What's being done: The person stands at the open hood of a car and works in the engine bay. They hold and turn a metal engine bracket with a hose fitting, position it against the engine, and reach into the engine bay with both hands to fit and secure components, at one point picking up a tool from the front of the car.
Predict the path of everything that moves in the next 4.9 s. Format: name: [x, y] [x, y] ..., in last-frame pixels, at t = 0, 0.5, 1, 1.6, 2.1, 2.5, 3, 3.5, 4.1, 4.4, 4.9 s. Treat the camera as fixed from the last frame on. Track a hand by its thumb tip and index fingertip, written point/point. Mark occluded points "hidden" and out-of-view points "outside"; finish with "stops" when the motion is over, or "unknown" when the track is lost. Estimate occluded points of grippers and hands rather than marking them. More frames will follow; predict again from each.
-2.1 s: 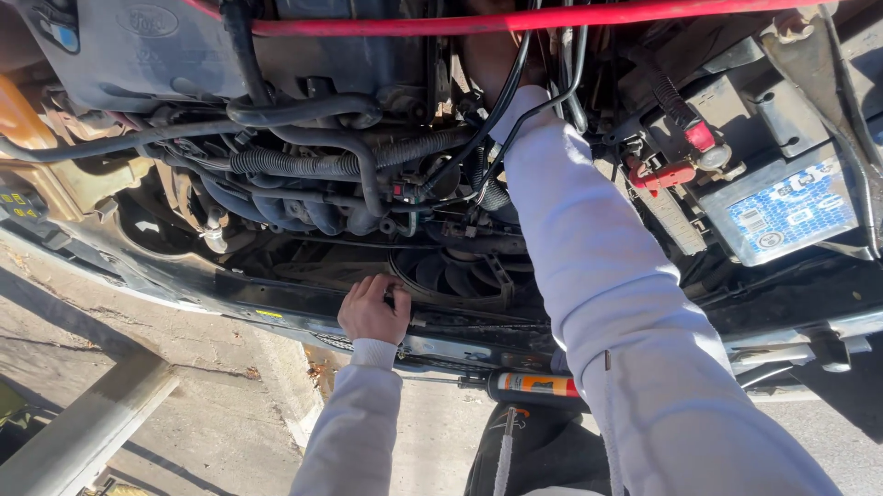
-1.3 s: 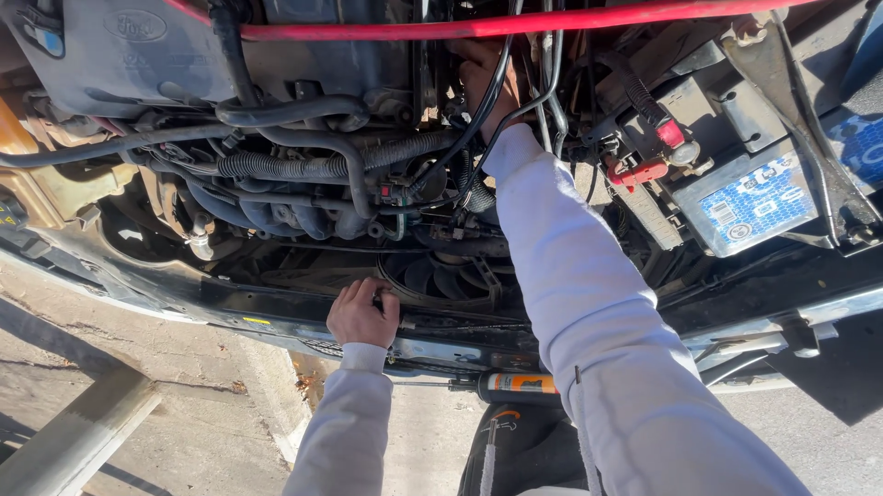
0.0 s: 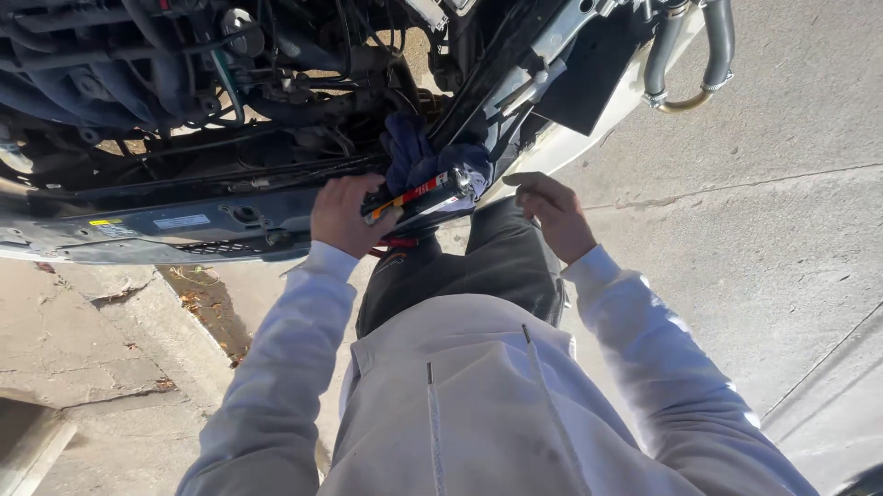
caulking gun with orange and red sealant cartridge: [411, 200] [433, 191] [408, 197] stops
left hand: [388, 210]/[371, 179] [441, 218]/[418, 171] [343, 176]/[322, 156] [226, 126]/[221, 134] stops
right hand: [528, 198]/[510, 180] [493, 199]/[471, 177] [481, 142]/[451, 122] outside outside outside outside outside outside outside outside

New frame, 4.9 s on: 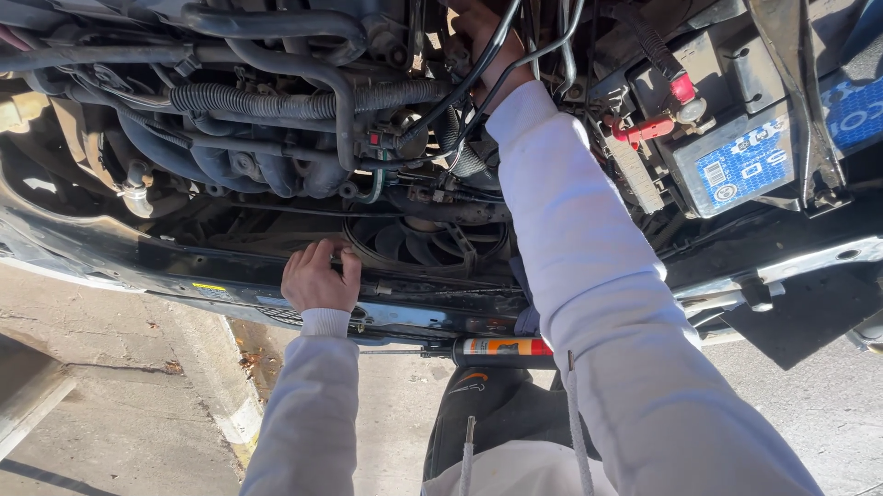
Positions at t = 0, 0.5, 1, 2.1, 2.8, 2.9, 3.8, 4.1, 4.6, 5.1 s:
caulking gun with orange and red sealant cartridge: [508, 350] [508, 350] [508, 350] [508, 350] [508, 350] [508, 350] [531, 337] [532, 336] [515, 344] [512, 346]
left hand: [343, 251]/[341, 253] [346, 251]/[345, 252] [345, 252]/[346, 252] [348, 252]/[348, 252] [346, 239]/[345, 238] [345, 241]/[345, 239] [518, 372]/[516, 336] [518, 372]/[516, 335] [506, 379]/[509, 337] [501, 381]/[506, 340]
right hand: [457, 23]/outside [458, 11]/[444, 5] [454, 20]/[440, 0] [447, 55]/[435, 15] [517, 194]/[509, 187] [570, 269]/[559, 240] [617, 387]/[603, 357] [618, 384]/[601, 360] [789, 442]/[776, 388] outside/[879, 346]

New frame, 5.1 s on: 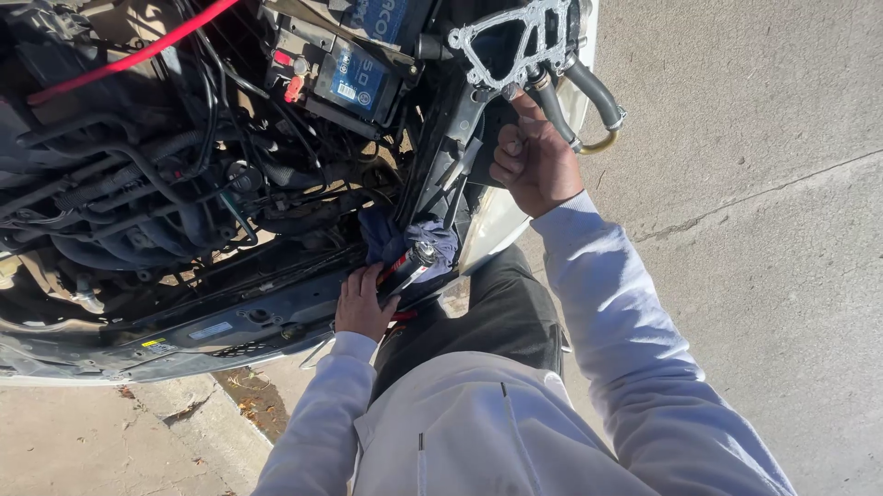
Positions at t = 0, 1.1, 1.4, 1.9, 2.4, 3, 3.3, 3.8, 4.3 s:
left hand: [396, 300]/[377, 263] [396, 298]/[378, 265] [397, 298]/[376, 264] [243, 271]/[251, 272] [239, 256]/[238, 264] stops
right hand: [527, 123]/[510, 98] [546, 89]/[538, 65] [545, 83]/[537, 61] [342, 174]/[319, 165] [245, 86]/[234, 78] [243, 80]/[232, 76] [244, 82]/[233, 80] [265, 99]/[259, 102] [263, 99]/[253, 100]

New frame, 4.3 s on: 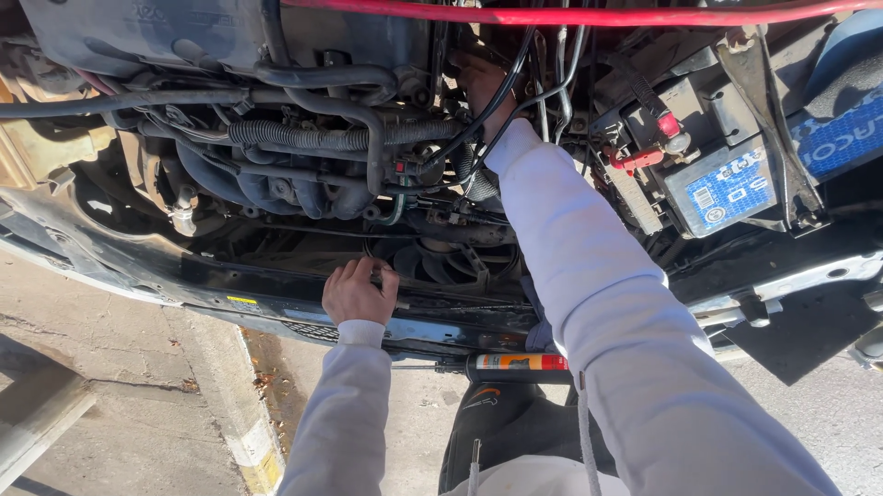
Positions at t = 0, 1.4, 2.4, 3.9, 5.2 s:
right hand: [465, 73]/[453, 68] [462, 49]/[457, 26] [467, 46]/[459, 36] [464, 19]/[455, 21] [473, 64]/[470, 59]

